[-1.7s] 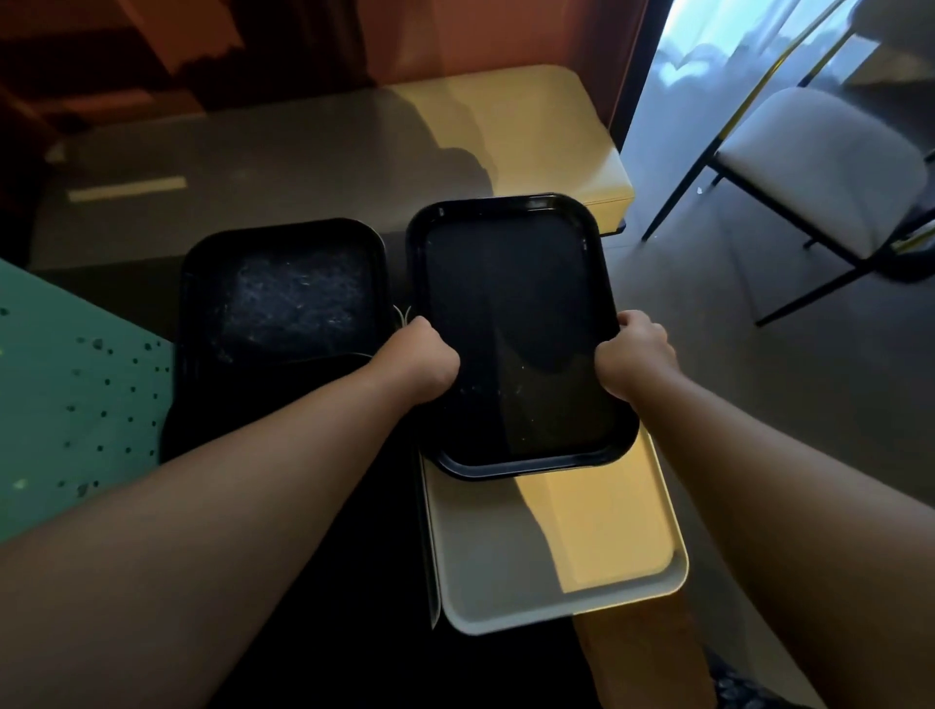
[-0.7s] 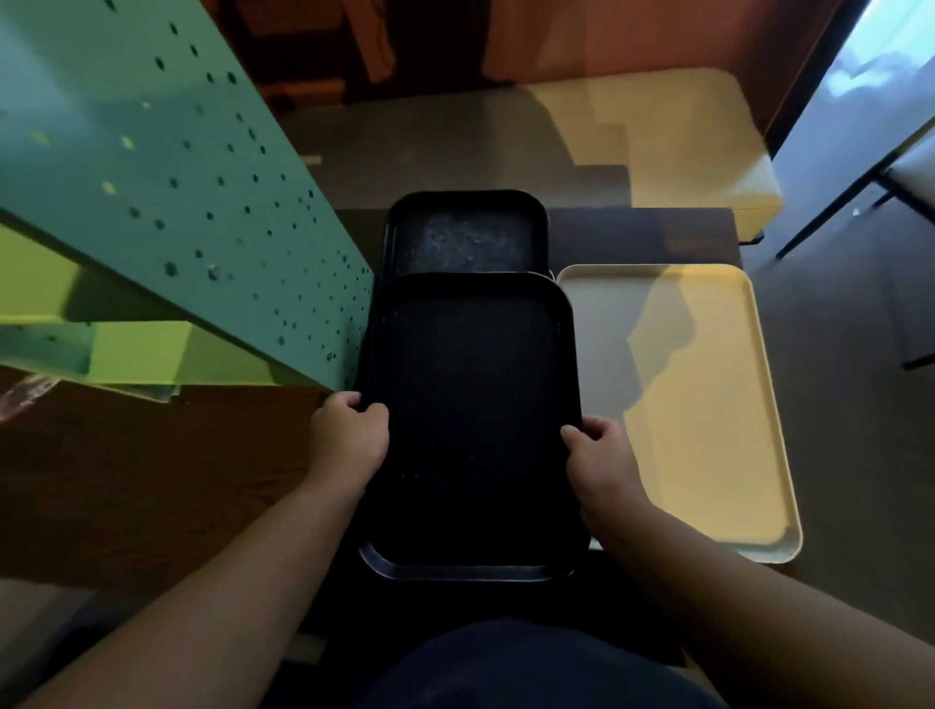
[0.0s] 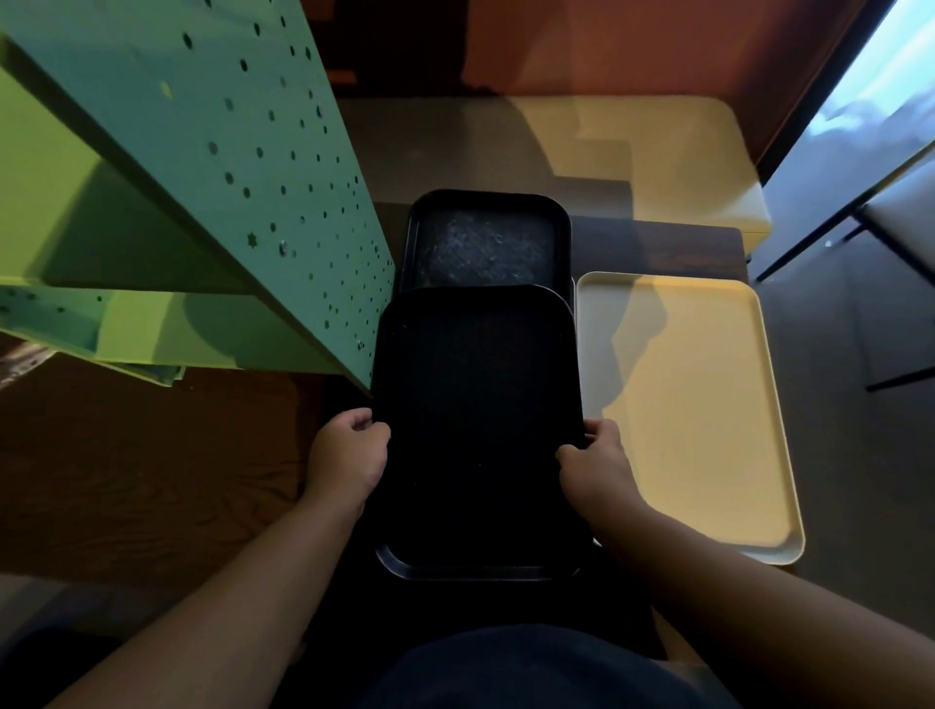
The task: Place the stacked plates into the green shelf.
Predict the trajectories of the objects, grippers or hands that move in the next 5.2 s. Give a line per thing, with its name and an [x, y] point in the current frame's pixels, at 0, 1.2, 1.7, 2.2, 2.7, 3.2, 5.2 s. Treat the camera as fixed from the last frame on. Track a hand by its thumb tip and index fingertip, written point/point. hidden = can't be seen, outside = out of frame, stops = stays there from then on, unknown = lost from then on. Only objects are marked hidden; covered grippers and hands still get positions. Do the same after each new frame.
black plastic tray: [478, 427] [493, 400] [499, 295] [481, 290] [483, 285] [512, 272] hidden
left hand: [378, 424]/[369, 404] [436, 412]/[381, 371] [448, 308]/[393, 274] [479, 361]/[463, 314] [426, 415]/[437, 343] [427, 348]/[438, 339] unknown
right hand: [572, 451]/[573, 427] [589, 415]/[585, 405] [585, 320]/[576, 309] [557, 327]/[556, 303] [558, 298]/[568, 293] [598, 251]/[620, 252] unknown

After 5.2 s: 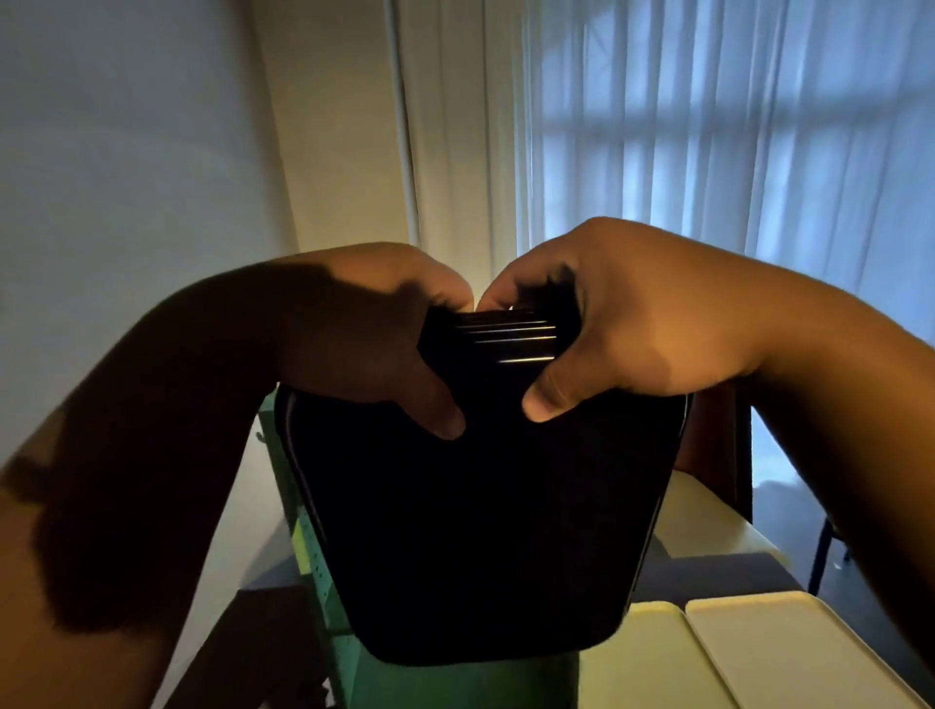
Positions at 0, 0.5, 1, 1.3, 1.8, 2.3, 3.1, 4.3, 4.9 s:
black plastic tray: [482, 497] [422, 458] [449, 556] [442, 543] [452, 522] stops
cream tray: [796, 658] [796, 658] [796, 658] [796, 658] [796, 658] [796, 658] outside outside outside
right hand: [528, 417]/[479, 342] [448, 411]/[411, 348] [448, 568]/[451, 528] [468, 642]/[455, 603] [476, 641]/[475, 590] [722, 624]/[702, 600] outside outside outside

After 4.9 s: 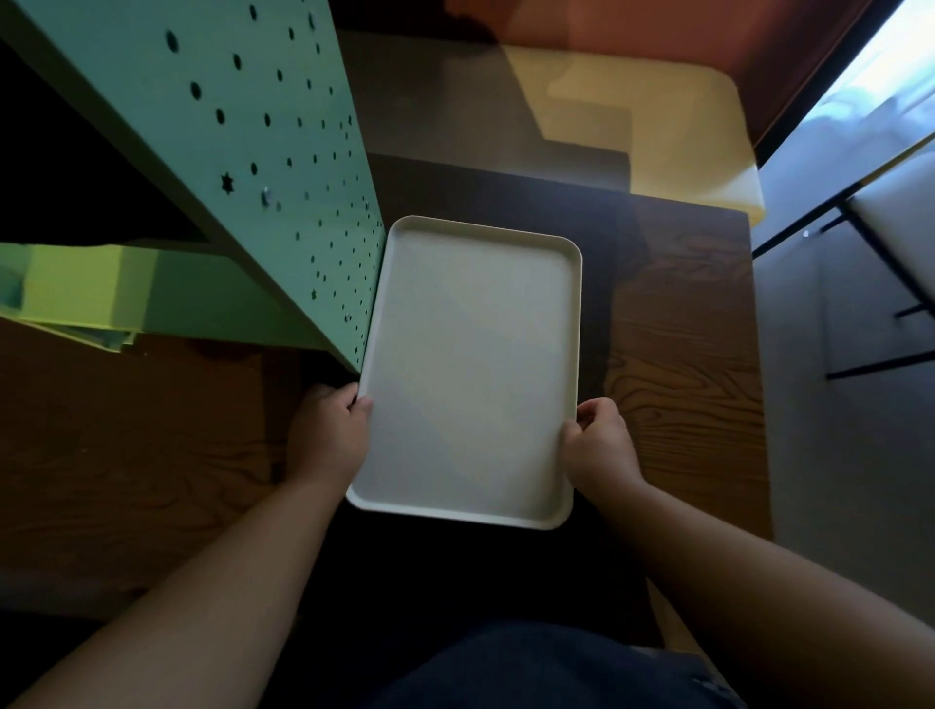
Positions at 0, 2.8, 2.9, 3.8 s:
cream tray: [470, 365] hidden hidden [18, 309]

